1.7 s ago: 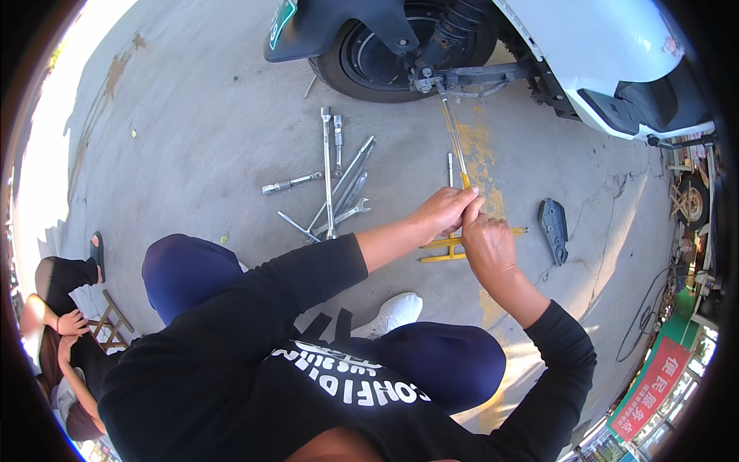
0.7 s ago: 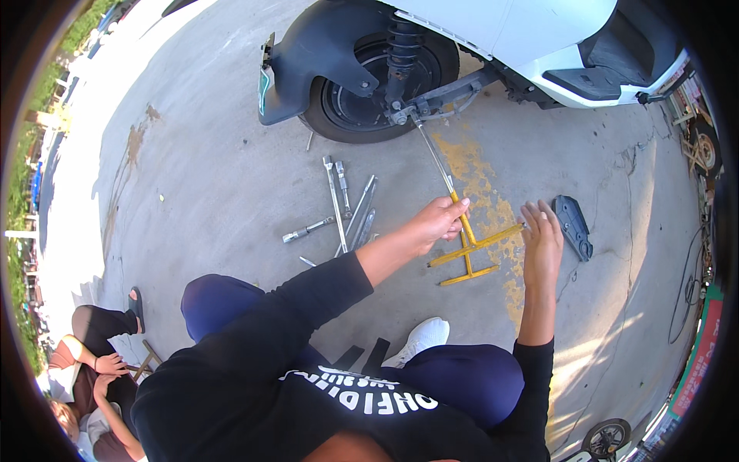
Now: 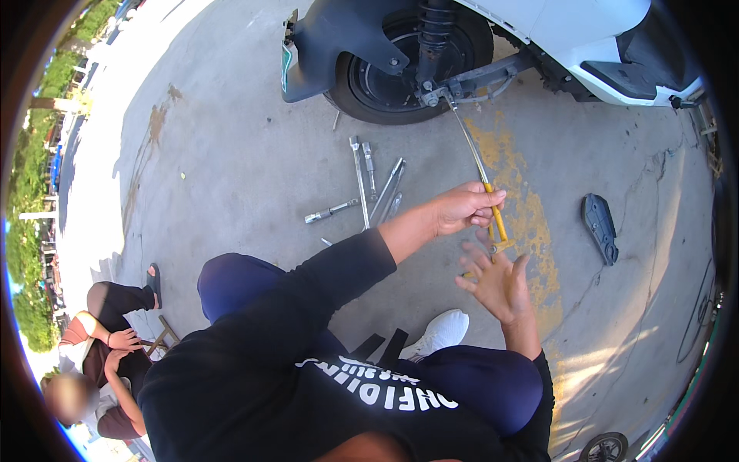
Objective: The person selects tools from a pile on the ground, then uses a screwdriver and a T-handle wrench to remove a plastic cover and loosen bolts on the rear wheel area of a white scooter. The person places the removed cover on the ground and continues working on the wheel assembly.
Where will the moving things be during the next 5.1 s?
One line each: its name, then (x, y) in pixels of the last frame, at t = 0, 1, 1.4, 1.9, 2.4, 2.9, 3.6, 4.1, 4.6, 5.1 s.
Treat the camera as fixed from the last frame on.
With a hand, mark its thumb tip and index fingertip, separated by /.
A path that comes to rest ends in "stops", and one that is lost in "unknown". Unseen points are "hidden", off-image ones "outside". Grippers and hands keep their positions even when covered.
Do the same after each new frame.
left hand: (503, 191)/(498, 207) (480, 151)/(479, 158) (481, 145)/(479, 158) (495, 175)/(489, 188) (494, 188)/(494, 213) (491, 183)/(487, 197) (488, 181)/(489, 191) (497, 198)/(496, 214) (497, 192)/(490, 206) (493, 190)/(484, 199)
right hand: (499, 255)/(482, 248) (499, 230)/(476, 217) (503, 220)/(482, 207) (500, 228)/(496, 206) (514, 252)/(522, 218) (471, 271)/(458, 238) (501, 231)/(469, 222) (527, 235)/(546, 208) (496, 257)/(494, 223) (480, 268)/(485, 227)

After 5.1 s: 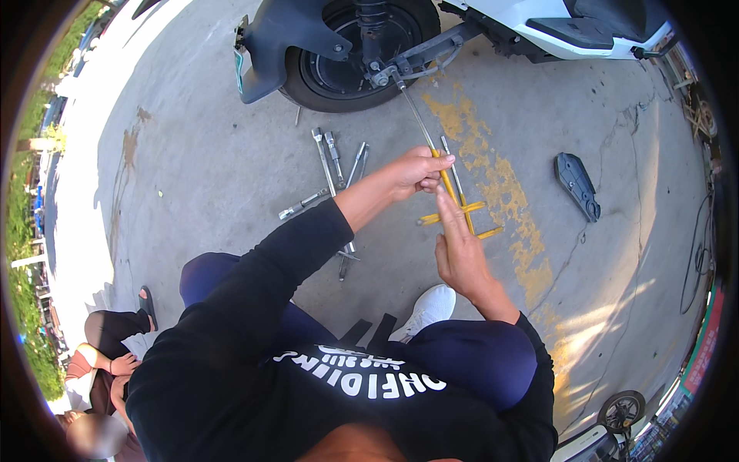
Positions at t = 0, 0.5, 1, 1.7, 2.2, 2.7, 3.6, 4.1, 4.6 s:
yellow T-handle socket wrench: (436, 155) (439, 152) (444, 147) (437, 161) (430, 199) (539, 215) (508, 194) (503, 186) (503, 186)
left hand: (454, 156)/(447, 166) (455, 146)/(444, 160) (457, 143)/(445, 156) (437, 117)/(432, 131) (388, 88)/(394, 93) (483, 195)/(475, 180) (341, 183)/(337, 182) (345, 188)/(336, 191) (346, 193)/(342, 183)
right hand: (453, 235)/(449, 192) (469, 217)/(480, 183) (441, 265)/(427, 249) (445, 163)/(435, 183) (435, 209)/(440, 220) (544, 196)/(533, 199) (508, 198)/(512, 196) (422, 195)/(421, 188) (376, 152)/(374, 153)

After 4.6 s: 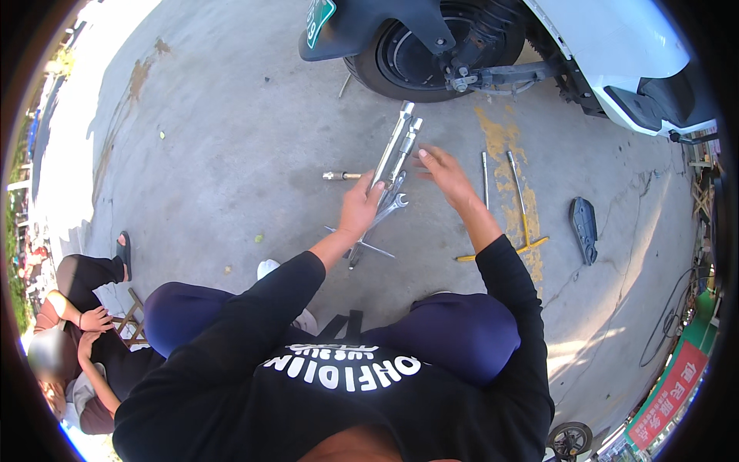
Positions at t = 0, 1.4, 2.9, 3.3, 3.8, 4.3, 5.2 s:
chrome folding cross lug wrench: (380, 171) (463, 203) (480, 194) (482, 179) (488, 190) (554, 317) (559, 300)
left hand: (382, 183)/(378, 171) (402, 173)/(411, 212) (462, 150)/(467, 123) (431, 155)/(427, 153) (399, 177)/(389, 174) (379, 215)/(370, 210) (343, 312)/(346, 294)
right hand: (425, 151)/(418, 150) (516, 194)/(506, 187) (475, 240)/(479, 209) (484, 222)/(475, 203) (498, 237)/(482, 206) (536, 324)/(550, 319) (438, 331)/(477, 327)

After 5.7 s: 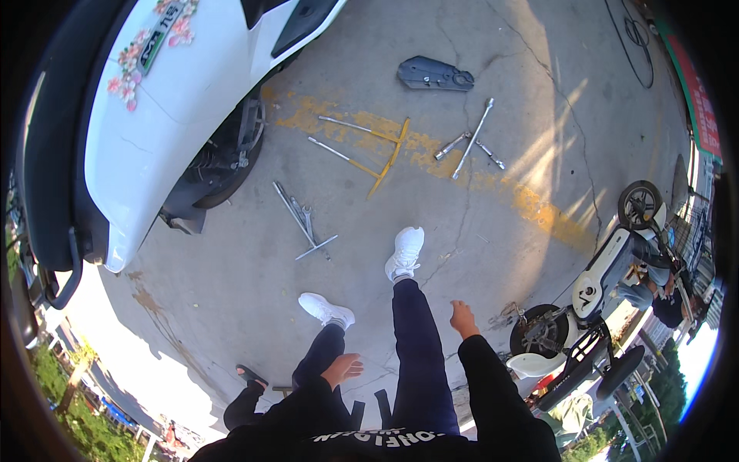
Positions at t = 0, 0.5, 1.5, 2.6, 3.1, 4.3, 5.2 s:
left hand: (358, 352)/(363, 352) (285, 333)/(290, 332) unknown
right hand: (456, 313)/(454, 304) (476, 378)/(473, 371) (664, 149)/(658, 146) unknown

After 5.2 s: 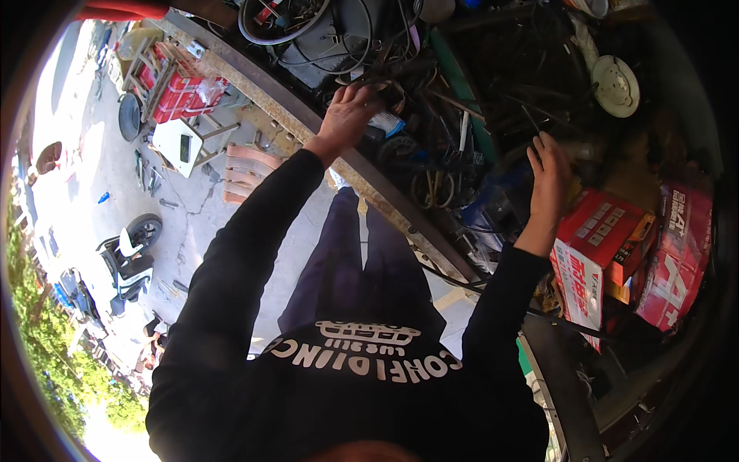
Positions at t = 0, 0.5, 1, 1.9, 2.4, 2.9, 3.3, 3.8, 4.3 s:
grey work glove with blue cuff: (382, 120) (357, 85) (356, 85) (397, 117) (435, 202) (438, 234) (445, 232) hidden hidden
large metal socket: hidden hidden hidden hidden hidden hidden hidden (416, 123) (414, 154)
left hand: (366, 115)/(380, 104) (347, 77)/(351, 66) (343, 72)/(344, 68) (315, 151)/(324, 156) (367, 121)/(370, 103) (393, 124)/(387, 95) (395, 112)/(386, 97) (374, 152)/(378, 143) (398, 173)/(395, 144)
right hand: (549, 144)/(545, 133) (576, 223)/(572, 208) (564, 225)/(559, 213) (403, 135)/(402, 113) (442, 217)/(439, 205) (446, 245)/(444, 233) (450, 240)/(453, 223) (410, 128)/(424, 120) (400, 158)/(418, 147)

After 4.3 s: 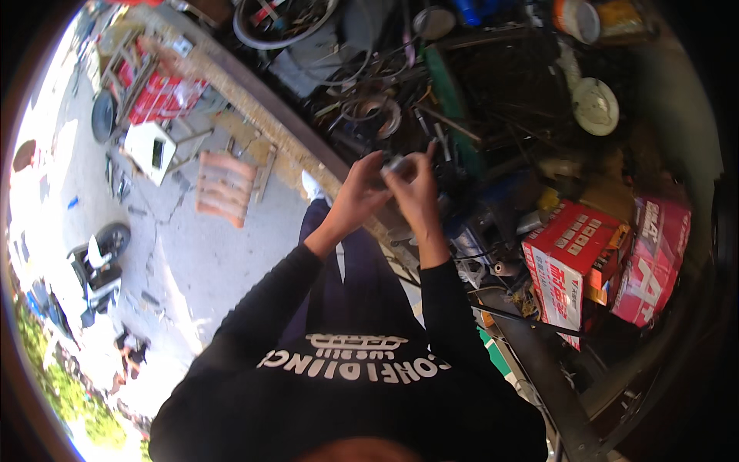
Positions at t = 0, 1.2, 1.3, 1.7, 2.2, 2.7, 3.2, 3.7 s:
large metal socket: (400, 167) (329, 227) (327, 235) (325, 256) (219, 319) (156, 335) (123, 314) (120, 270)
left hand: (383, 187)/(380, 158) (334, 230)/(337, 237) (333, 237)/(338, 242) (324, 257)/(332, 261) (214, 319)/(222, 316) (150, 334)/(157, 335) (121, 314)/(124, 314) (121, 269)/(121, 269)
right hand: (386, 172)/(403, 161) (485, 150)/(494, 137) (481, 141)/(490, 128) (489, 156)/(500, 142) (290, 228)/(291, 216) (183, 224)/(185, 221) (115, 244)/(118, 240) (124, 198)/(126, 196)

